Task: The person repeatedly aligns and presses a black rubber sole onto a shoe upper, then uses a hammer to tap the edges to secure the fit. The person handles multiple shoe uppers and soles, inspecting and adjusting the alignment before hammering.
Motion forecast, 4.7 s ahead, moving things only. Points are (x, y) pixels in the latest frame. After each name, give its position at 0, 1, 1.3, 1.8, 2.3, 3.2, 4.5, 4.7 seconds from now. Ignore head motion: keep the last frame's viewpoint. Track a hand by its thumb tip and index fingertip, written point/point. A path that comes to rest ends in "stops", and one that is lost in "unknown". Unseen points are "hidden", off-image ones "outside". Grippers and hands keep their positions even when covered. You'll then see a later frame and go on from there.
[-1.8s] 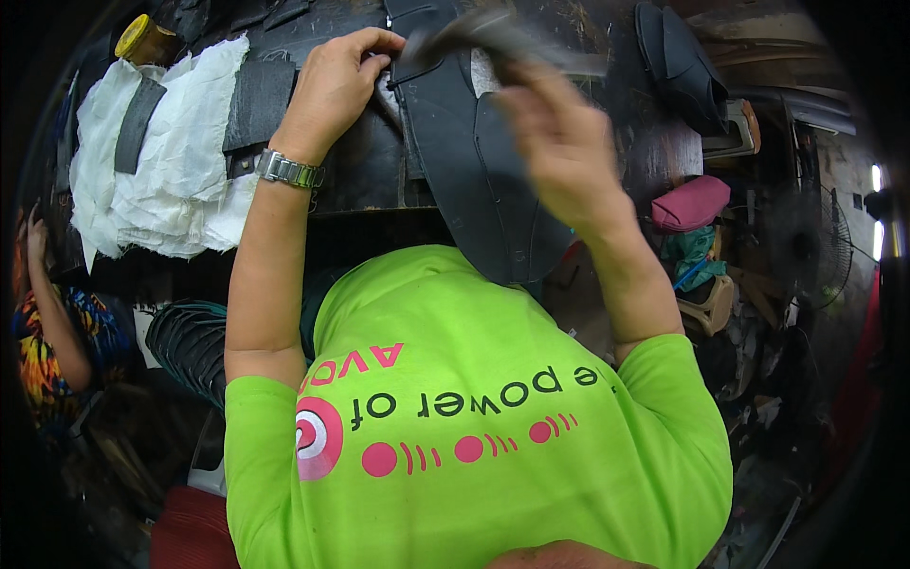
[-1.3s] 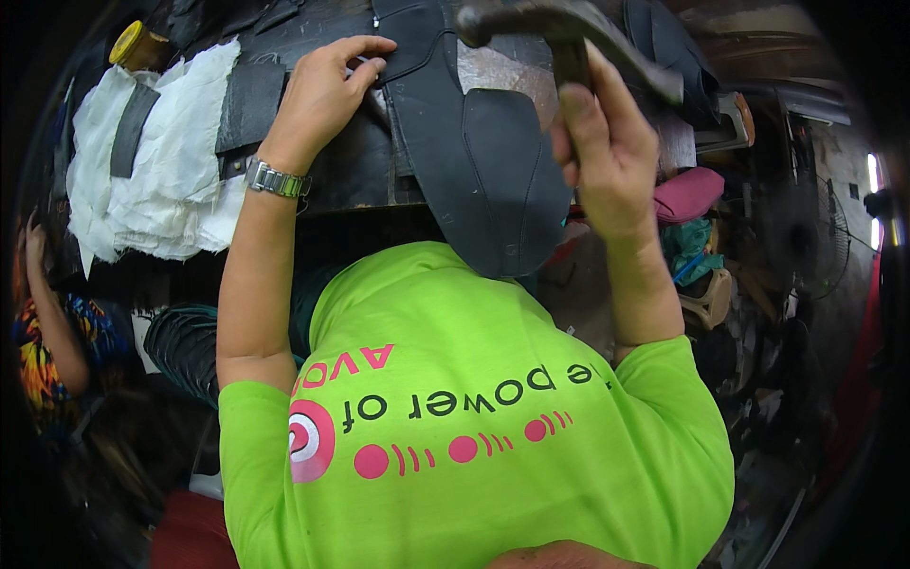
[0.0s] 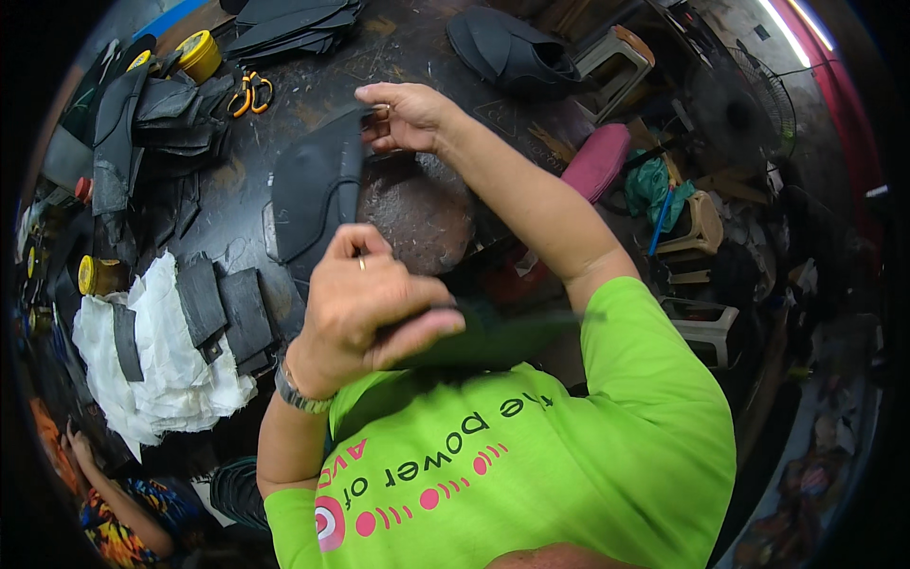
black shoe upper with teal lining: (363, 242) (327, 253) (307, 272) (310, 267) (325, 276) (342, 278) stops
left hand: (453, 324)/(437, 306) (290, 215)/(299, 238) (274, 226)/(285, 236) (275, 259)/(282, 233) (261, 240)/(266, 252) (293, 231)/(293, 258) (348, 284)/(328, 242) (348, 284)/(326, 244)
right hand: (358, 90)/(357, 97) (352, 240)/(347, 151) (363, 237)/(366, 163) (397, 327)/(381, 313) (373, 312)/(362, 294) (374, 286)/(368, 277) (369, 275)/(380, 261) (363, 271)/(373, 263)

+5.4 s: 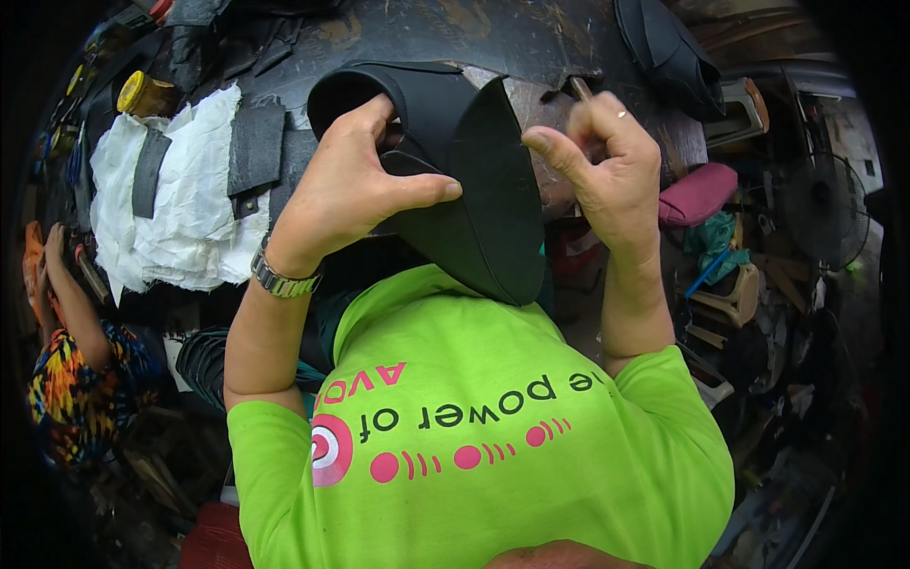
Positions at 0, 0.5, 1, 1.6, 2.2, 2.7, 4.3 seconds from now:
black shoe upper with teal lining: (458, 174) (452, 175) (453, 174) (453, 173) (456, 176) (468, 179) (455, 194)
left hand: (455, 192)/(439, 121) (446, 191)/(439, 129) (453, 193)/(445, 130) (452, 191)/(443, 127) (457, 195)/(448, 123) (435, 203)/(388, 177) (434, 214)/(408, 197)
right hand: (509, 148)/(568, 154) (496, 192)/(513, 180) (484, 173)/(505, 166) (487, 168)/(507, 114) (494, 141)/(478, 133) (494, 130)/(474, 130) (460, 208)/(454, 166)

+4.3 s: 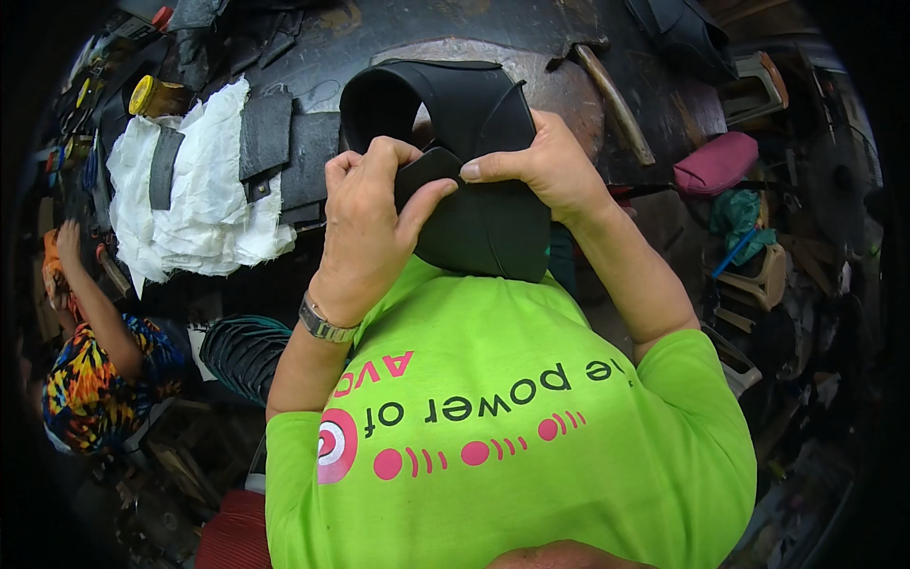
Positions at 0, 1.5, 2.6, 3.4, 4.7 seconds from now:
black shoe upper with teal lining: (462, 164) (450, 163) (453, 164) (451, 164) (479, 120)
left hand: (441, 184)/(414, 168) (421, 168)/(404, 163) (432, 159)/(404, 157) (438, 155)/(390, 150) (427, 114)/(412, 88)
right hand: (468, 176)/(460, 137) (457, 186)/(443, 140) (463, 173)/(451, 146) (457, 171)/(446, 137) (531, 103)/(518, 74)

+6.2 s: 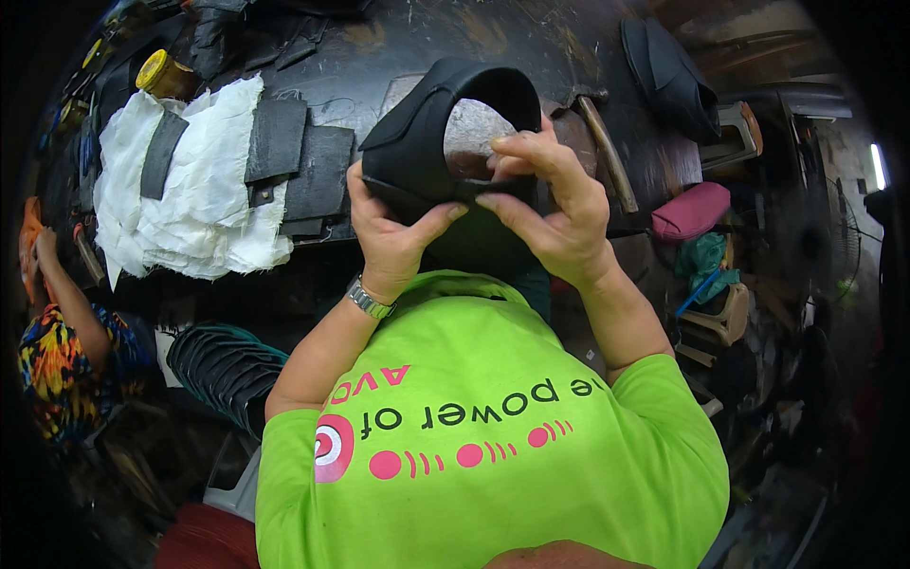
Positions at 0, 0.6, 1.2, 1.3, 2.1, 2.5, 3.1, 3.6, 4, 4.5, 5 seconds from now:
wooden-handled hammer: (604, 145) (604, 145) (604, 145) (604, 145) (604, 145) (604, 145) (604, 145) (604, 145) (602, 125) (498, 139) (534, 168)
black shoe upper with teal lining: (452, 171) (445, 176) (446, 176) (446, 176) (472, 177) (477, 175) (465, 166) (476, 102) (483, 133) (488, 125) (506, 134)
left hand: (458, 208)/(393, 152) (458, 240)/(383, 178) (463, 236)/(397, 167) (464, 232)/(403, 164) (426, 177)/(379, 139) (454, 156)/(428, 102) (448, 54)/(458, 36) (335, 34)/(363, 16) (388, 107)/(393, 76) (399, 95)/(407, 72) (413, 93)/(419, 65)
right hand: (487, 199)/(492, 164) (492, 241)/(496, 233) (489, 229)/(497, 214) (487, 222)/(494, 207) (503, 158)/(494, 80) (497, 150)/(492, 77) (555, 157)/(567, 117) (540, 173)/(506, 143) (606, 144)/(612, 110) (514, 184)/(508, 136) (549, 208)/(554, 167)

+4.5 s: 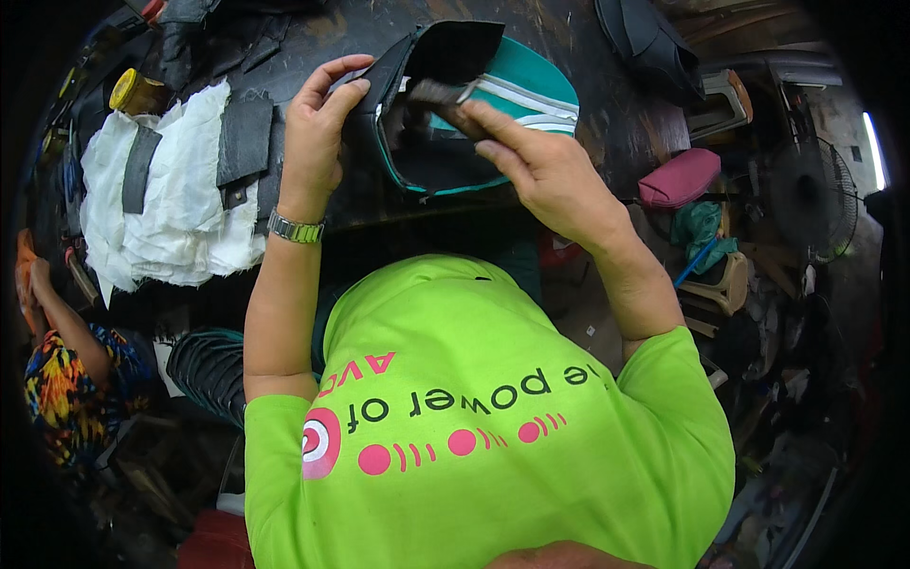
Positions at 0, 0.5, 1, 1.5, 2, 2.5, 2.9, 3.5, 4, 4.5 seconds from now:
wooden-handled hammer: (458, 114) (502, 141) (542, 138) (572, 176) (498, 175) (607, 133) (549, 145) (587, 165) stops
black shoe upper with teal lining: (455, 102) (473, 109) (492, 112) (497, 115) (505, 119) (498, 115) (502, 112) (467, 36) (476, 51) (481, 53)
left hand: (361, 82)/(368, 58) (374, 79)/(378, 50) (404, 81)/(414, 63) (395, 92)/(416, 77) (396, 93)/(420, 79) (402, 80)/(425, 70) (401, 72)/(422, 59) (358, 12)/outside (388, 32)/(370, 8) (407, 34)/(419, 26)
right hand: (486, 160)/(475, 112) (526, 182)/(528, 139) (569, 185)/(577, 136) (537, 225)/(538, 176) (518, 214)/(513, 170) (593, 178)/(620, 120) (569, 183)/(569, 142) (541, 97)/(531, 84) (490, 96)/(488, 69) (568, 29)/(555, 13)

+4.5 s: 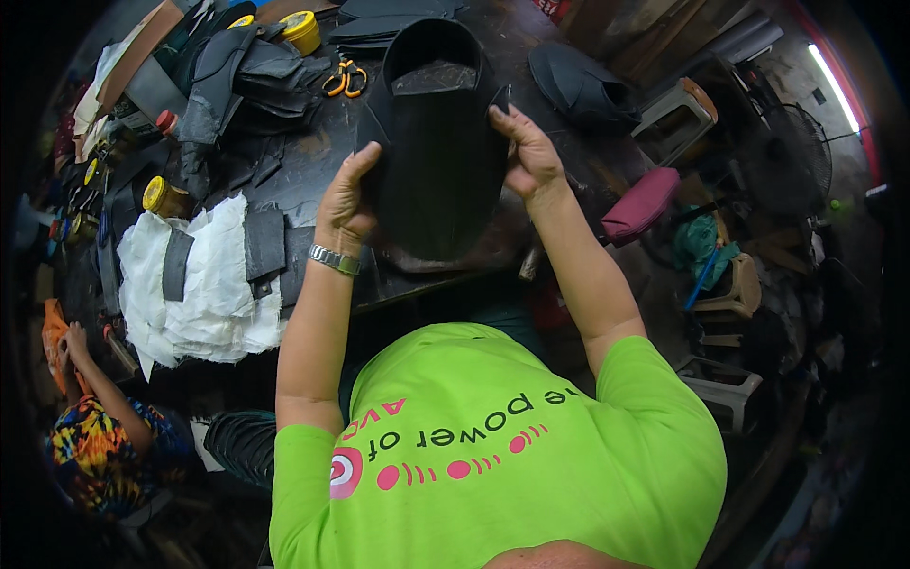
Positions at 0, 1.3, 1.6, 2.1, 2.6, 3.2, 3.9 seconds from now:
wooden-handled hammer: (532, 256) (532, 256) (532, 256) (532, 256) (542, 219) (575, 190) (575, 190)
black shoe upper with teal lining: (434, 149) (440, 206) (543, 63) (584, 83) stops
left hand: (375, 146)/(384, 135) (410, 189)/(408, 161) (362, 186)/(369, 168) (416, 216)/(420, 200) (417, 217)/(421, 209) (422, 229)/(436, 201) (429, 292)/(428, 290)
right hand: (494, 109)/(482, 98) (461, 112)/(434, 88) (645, 88)/(641, 74) (632, 93)/(635, 90) (540, 198)/(559, 181) (443, 223)/(431, 226) (455, 289)/(446, 290)

